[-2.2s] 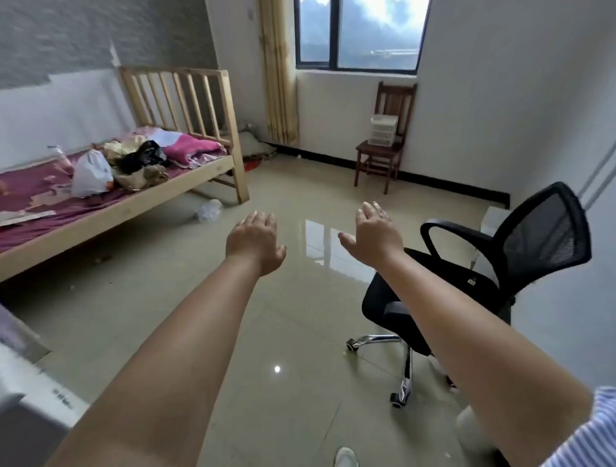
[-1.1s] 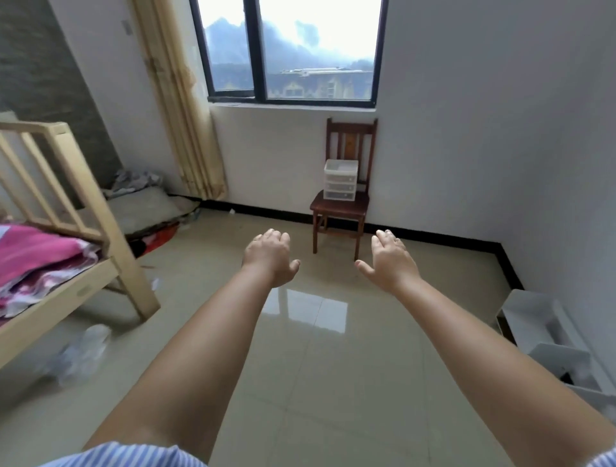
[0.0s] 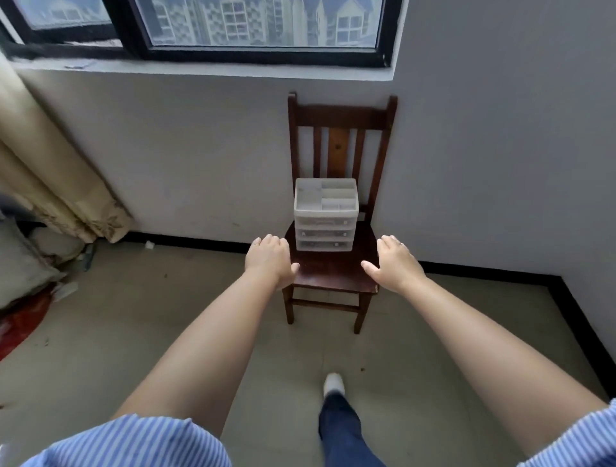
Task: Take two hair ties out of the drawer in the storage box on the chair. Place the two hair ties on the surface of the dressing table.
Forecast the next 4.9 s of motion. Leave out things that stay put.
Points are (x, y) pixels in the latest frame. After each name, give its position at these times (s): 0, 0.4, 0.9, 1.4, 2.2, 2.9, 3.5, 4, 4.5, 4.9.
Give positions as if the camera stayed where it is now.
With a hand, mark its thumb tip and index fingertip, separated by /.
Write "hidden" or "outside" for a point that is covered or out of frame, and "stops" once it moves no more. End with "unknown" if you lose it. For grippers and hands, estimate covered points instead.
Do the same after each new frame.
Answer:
clear plastic drawer: (325, 222) (325, 222) (322, 221) (328, 236) (323, 236) (325, 214) (338, 190) hidden hidden hidden
white scrunchie: hidden hidden hidden (309, 218) (312, 219) (296, 207) (344, 181) (495, 305) hidden hidden
yellow hair tie: hidden hidden hidden (338, 224) (330, 228) (313, 225) (361, 200) (483, 315) hidden hidden
left hand: (296, 260)/(280, 246) (294, 207)/(286, 204) (304, 211)/(299, 201) (306, 203)/(302, 193) (306, 226)/(308, 224) (292, 214)/(289, 220) (343, 180)/(342, 183) (507, 296)/(513, 306) unknown
right hand: (362, 261)/(378, 242) (330, 219)/(340, 218) (322, 219)/(326, 216) (324, 239)/(337, 250) (335, 228)/(335, 226) (317, 222)/(320, 222) (369, 198)/(367, 201) (476, 362)/(475, 350) unknown

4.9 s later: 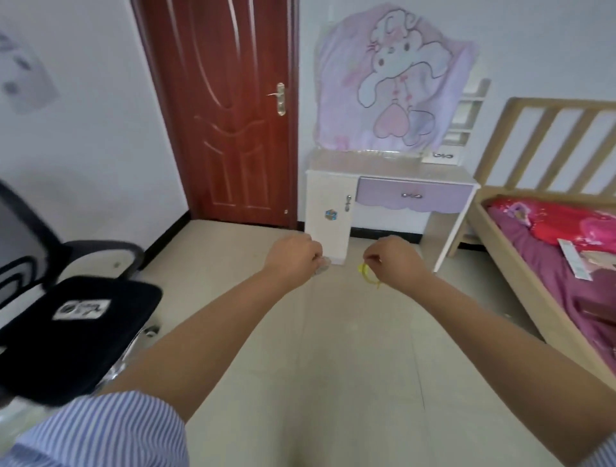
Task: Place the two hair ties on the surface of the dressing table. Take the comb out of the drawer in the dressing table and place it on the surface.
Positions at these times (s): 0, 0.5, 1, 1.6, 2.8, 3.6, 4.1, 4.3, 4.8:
white scrunchie: (322, 264) (367, 170) (337, 150) (323, 160) stops
yellow hair tie: (370, 273) (397, 186) (364, 153) (333, 160) stops
teal wide-tooth comb: hidden hidden hidden hidden hidden (401, 193) (394, 201) (395, 206) (410, 195)
left hand: (323, 253)/(316, 256) (369, 167)/(360, 171) (339, 147)/(334, 150) (323, 159)/(322, 161) (385, 195)/(386, 188) (390, 201)/(389, 198) (390, 194)/(386, 199) (381, 197)/(377, 199) (380, 202)/(380, 204)
right hand: (371, 254)/(364, 257) (400, 175)/(393, 177) (367, 147)/(362, 148) (335, 162)/(333, 163) (409, 206)/(410, 202) (414, 211)/(413, 210) (400, 200)/(396, 202) (396, 204)/(392, 205) (409, 202)/(409, 198)

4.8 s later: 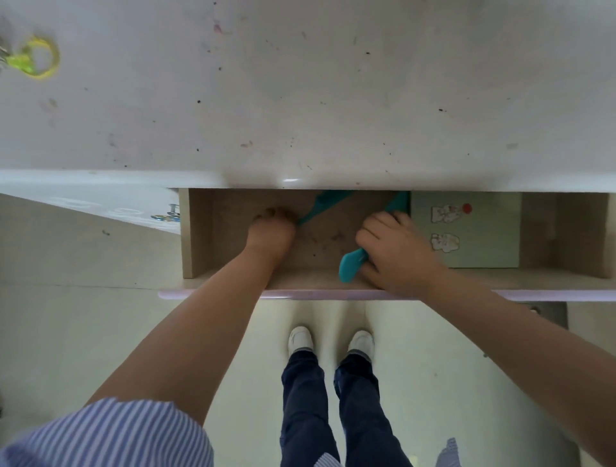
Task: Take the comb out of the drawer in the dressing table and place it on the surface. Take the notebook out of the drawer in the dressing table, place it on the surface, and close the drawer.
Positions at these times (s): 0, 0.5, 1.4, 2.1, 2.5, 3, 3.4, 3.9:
teal tail comb: (318, 207) (273, 211) (149, 62) (162, 80) stops
teal wide-tooth comb: (373, 238) (353, 251) (228, 73) stops
light green notebook: (466, 229) (466, 229) (466, 229) (464, 232) (451, 260) (422, 78) (371, 50) (371, 50)
left hand: (280, 221)/(283, 213) (204, 239)/(205, 234) (183, 145)/(157, 113) (421, 241)/(410, 242) (394, 285)/(365, 273) (302, 148)/(264, 133) (324, 275)/(278, 233) (360, 278)/(323, 196)
right hand: (367, 267)/(370, 251) (315, 217)/(324, 239) (297, 147)/(292, 122) (476, 233)/(491, 235) (469, 261)/(476, 259) (408, 134)/(426, 121) (354, 166)/(353, 171) (424, 297)/(413, 213)

